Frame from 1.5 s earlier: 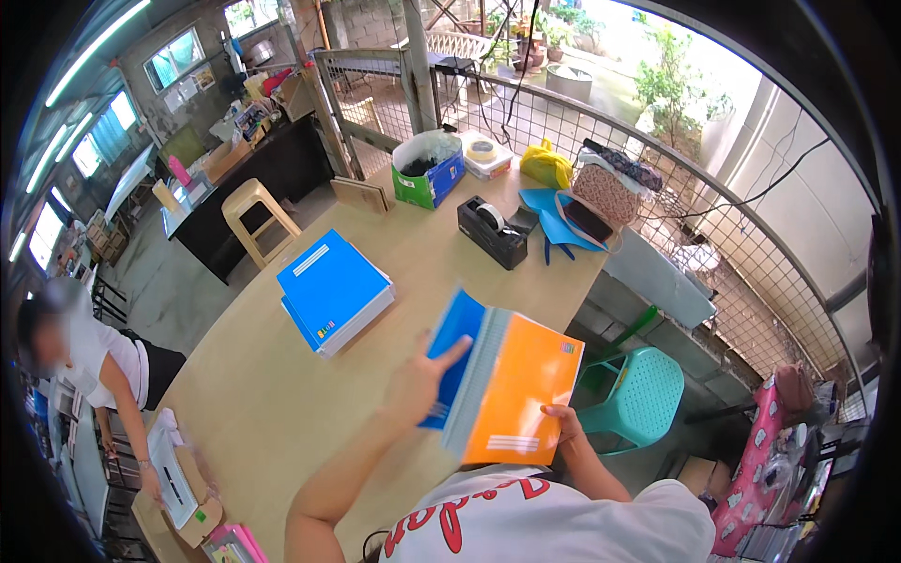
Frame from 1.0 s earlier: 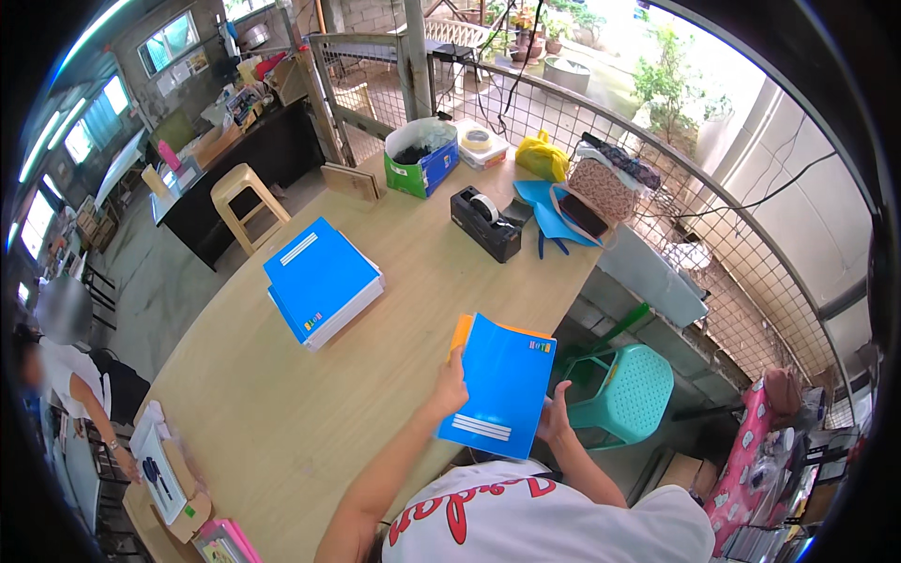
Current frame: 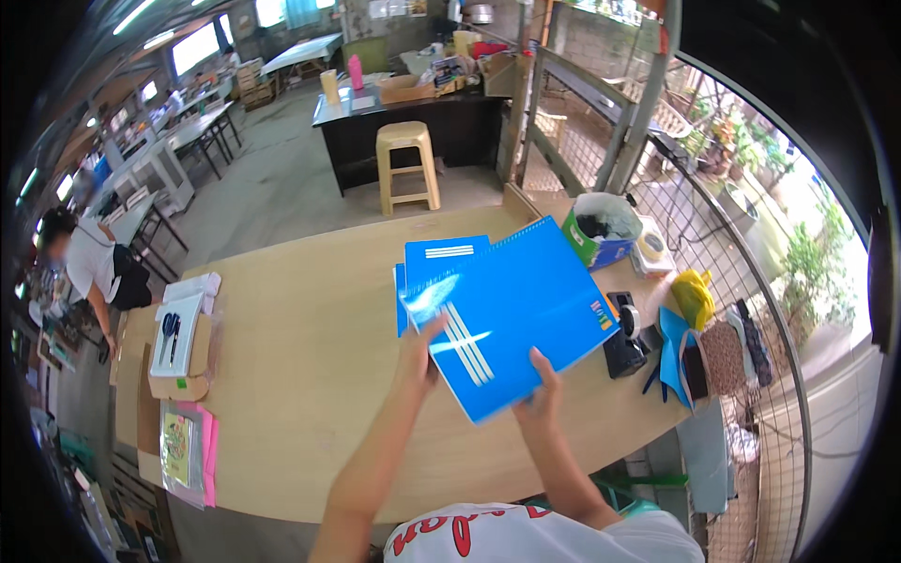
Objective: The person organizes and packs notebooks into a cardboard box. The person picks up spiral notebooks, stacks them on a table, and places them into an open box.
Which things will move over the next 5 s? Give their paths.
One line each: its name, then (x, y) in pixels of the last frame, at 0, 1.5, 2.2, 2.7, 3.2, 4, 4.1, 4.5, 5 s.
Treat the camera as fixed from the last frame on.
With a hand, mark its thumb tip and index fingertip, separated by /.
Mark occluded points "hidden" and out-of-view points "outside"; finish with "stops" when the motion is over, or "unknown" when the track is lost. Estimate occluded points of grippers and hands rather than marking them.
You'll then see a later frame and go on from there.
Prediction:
notebook bundle with blue and orange covers: (510, 317) (448, 275) stops
open cardboard box: hidden (128, 427) (136, 416) (143, 409) stops
left hand: (427, 314)/(444, 306) (145, 444)/(139, 452) (171, 444)/(178, 449) (169, 397)/(177, 405) (168, 389)/(174, 408) (160, 393)/(170, 394) (163, 397)/(169, 393) (164, 396)/(166, 391) (167, 400)/(171, 397)
right hand: (534, 354)/(535, 334) (218, 388)/(206, 382) (134, 429)/(136, 425) (170, 425)/(178, 417) (167, 425)/(174, 420) (166, 423)/(172, 418) (165, 422)/(172, 418) (158, 404)/(168, 404) (156, 373)/(166, 385)

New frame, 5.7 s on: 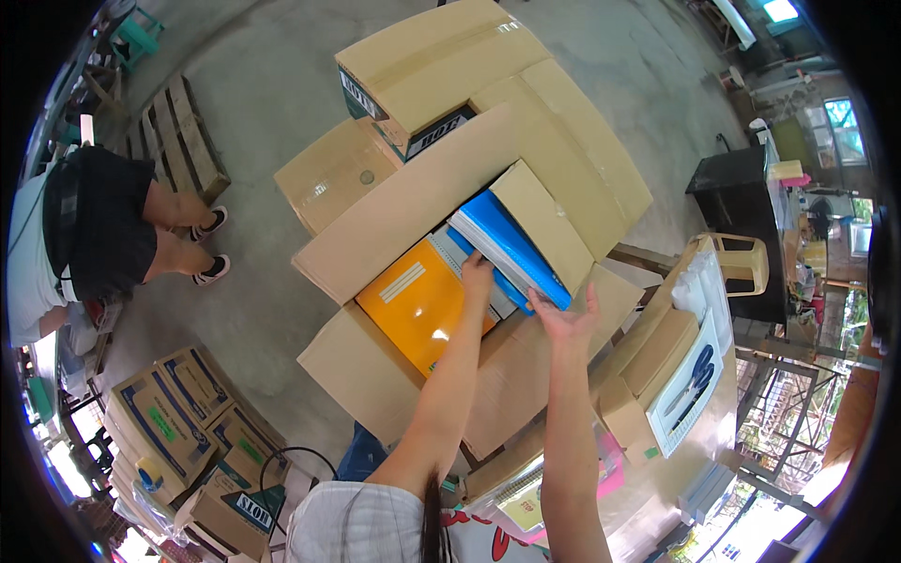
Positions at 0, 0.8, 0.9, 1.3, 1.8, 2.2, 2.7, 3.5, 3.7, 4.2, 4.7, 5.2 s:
blue-covered notebook bundle: (511, 251) (496, 260) (502, 263) (530, 300) (607, 549) outside (728, 527) (726, 523) (726, 523) hidden hidden hidden
orange-covered notebook bundle: (418, 303) (418, 303) (418, 303) (418, 303) (418, 303) (418, 303) (418, 303) (418, 303) (418, 303) (433, 295) (445, 289) (440, 291)
left hand: (493, 258)/(488, 245) (502, 256)/(482, 248) (506, 256)/(483, 246) (484, 310)/(484, 279) (584, 552)/(582, 523) (660, 555)/(661, 537) (730, 519)/(734, 502) (649, 526)/(654, 532) (477, 420)/(452, 405) (416, 302)/(391, 314) (423, 306)/(383, 313) (425, 306)/(386, 312)
right hand: (593, 284)/(557, 277) (613, 463)/(601, 428) (610, 483)/(602, 446) (598, 500)/(591, 470) (645, 532)/(620, 505) outside/(659, 552) (729, 531)/(728, 526) (742, 532)/(745, 530) (736, 535)/(740, 530) (492, 479)/(495, 464) (488, 508)/(491, 482) (488, 508)/(490, 481)

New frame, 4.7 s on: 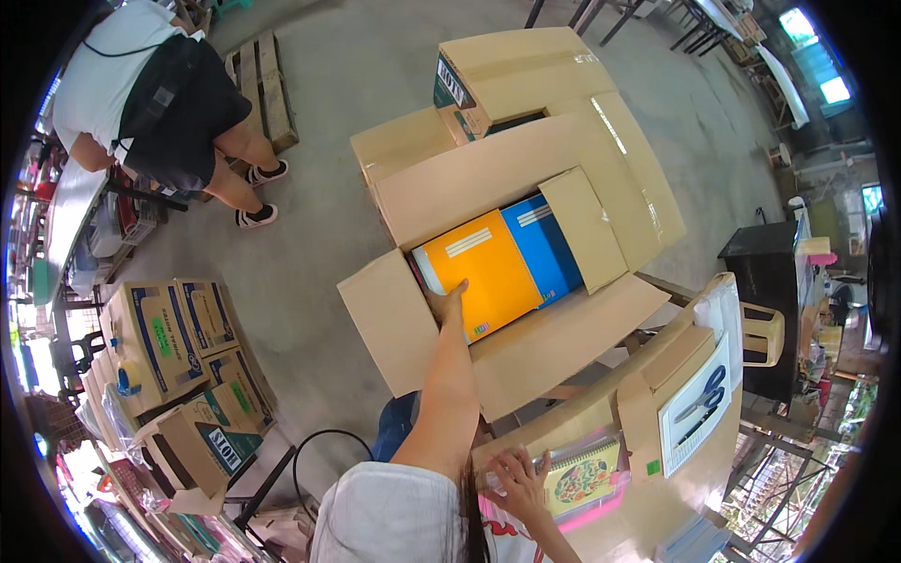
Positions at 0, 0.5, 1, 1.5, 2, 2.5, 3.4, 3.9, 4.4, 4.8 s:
left hand: (457, 284)/(416, 283) (460, 283)/(419, 284) (473, 288)/(429, 285) (471, 290)/(427, 286) (467, 288)/(429, 287) (465, 288)/(435, 287) (461, 287)/(448, 281) (464, 283)/(453, 280) (465, 284)/(452, 280) (466, 285)/(436, 271)
right hand: (480, 491)/(491, 461) (480, 491)/(490, 460) (481, 492)/(491, 462) (480, 493)/(491, 461) (480, 493)/(492, 462) (481, 493)/(493, 462) (477, 314)/(493, 263) (485, 307)/(507, 253) stops

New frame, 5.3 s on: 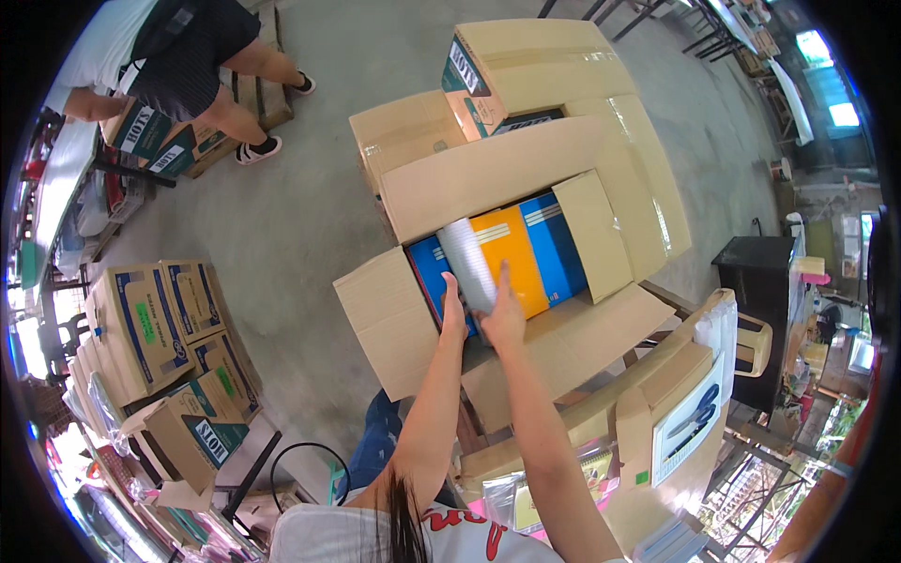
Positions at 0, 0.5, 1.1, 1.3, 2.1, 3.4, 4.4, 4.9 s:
orange-covered notebook bundle: (497, 265) (471, 274) (582, 515) outside outside outside stops
left hand: (455, 273)/(461, 274) (466, 283)/(447, 280) (534, 528)/(542, 474) outside/(580, 539) outside outside outside outside
right hand: (476, 316)/(503, 264) (521, 353)/(540, 316) (645, 537)/(616, 484) outside/(599, 558) outside outside stops

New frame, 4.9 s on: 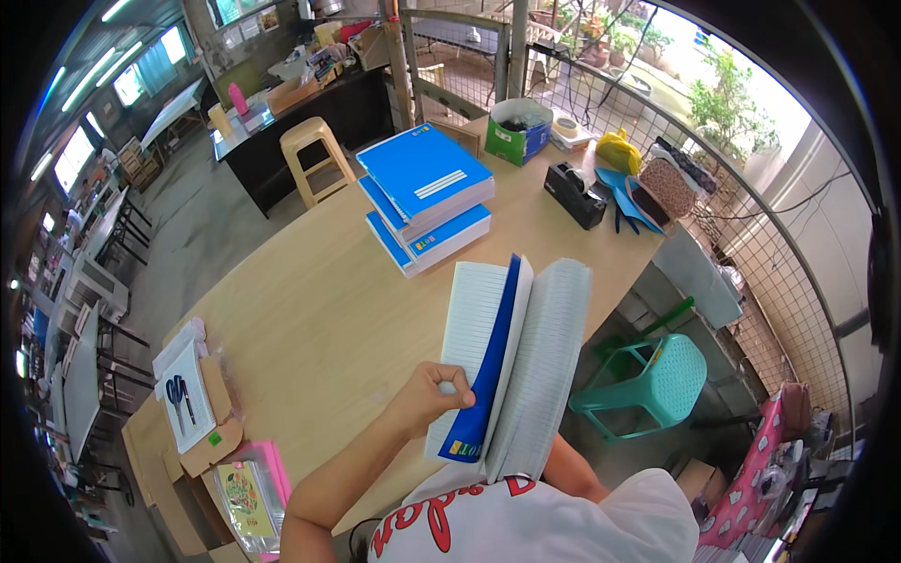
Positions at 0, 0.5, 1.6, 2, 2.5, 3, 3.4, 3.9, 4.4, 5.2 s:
orange-covered notebook bundle: (518, 366) (570, 372) (336, 439) (348, 406) (386, 394) (414, 394) (397, 409) (292, 423) (345, 437) (429, 463)
blue spiral notebook: (219, 526) (219, 526) (219, 526) (219, 526) (236, 514) (226, 519) (127, 508) (296, 492) (361, 405) (407, 470)
left hand: (481, 400)/(459, 405) (529, 413)/(542, 357) (303, 461)/(297, 443) (219, 536)/(226, 538) (238, 505)/(227, 490) (221, 507)/(223, 503) (139, 536)/(134, 533) (291, 470)/(301, 452) (344, 372)/(342, 325) (373, 446)/(373, 417)
right hand: (523, 377)/(502, 357) (545, 388)/(528, 365) (372, 418)/(369, 397) (343, 411)/(351, 388) (387, 395)/(403, 370) (427, 396)/(443, 368) (422, 391)/(439, 360) (362, 471)/(340, 395) (401, 432)/(410, 420) (447, 499)/(474, 472)

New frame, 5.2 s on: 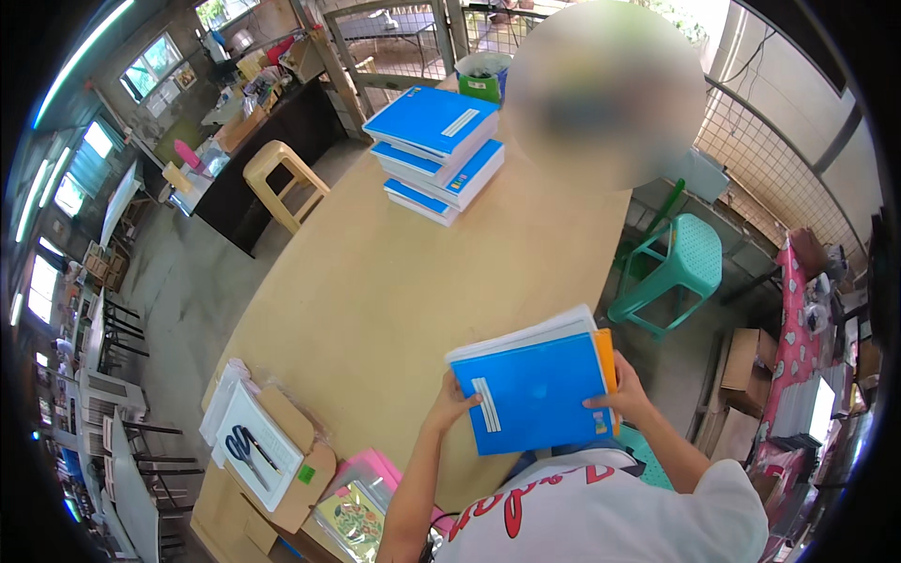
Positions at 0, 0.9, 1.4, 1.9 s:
orange-covered notebook bundle: (546, 380) (498, 291) (450, 137) (410, 126)
blue spiral notebook: (532, 394) (500, 317) (449, 131) (405, 109)
left hand: (484, 393)/(466, 370) (476, 311)/(439, 278) (417, 162)/(393, 168) (382, 124)/(344, 146)
right hand: (587, 398)/(594, 362) (547, 279)/(538, 252) (497, 103)/(486, 86) (443, 86)/(440, 87)

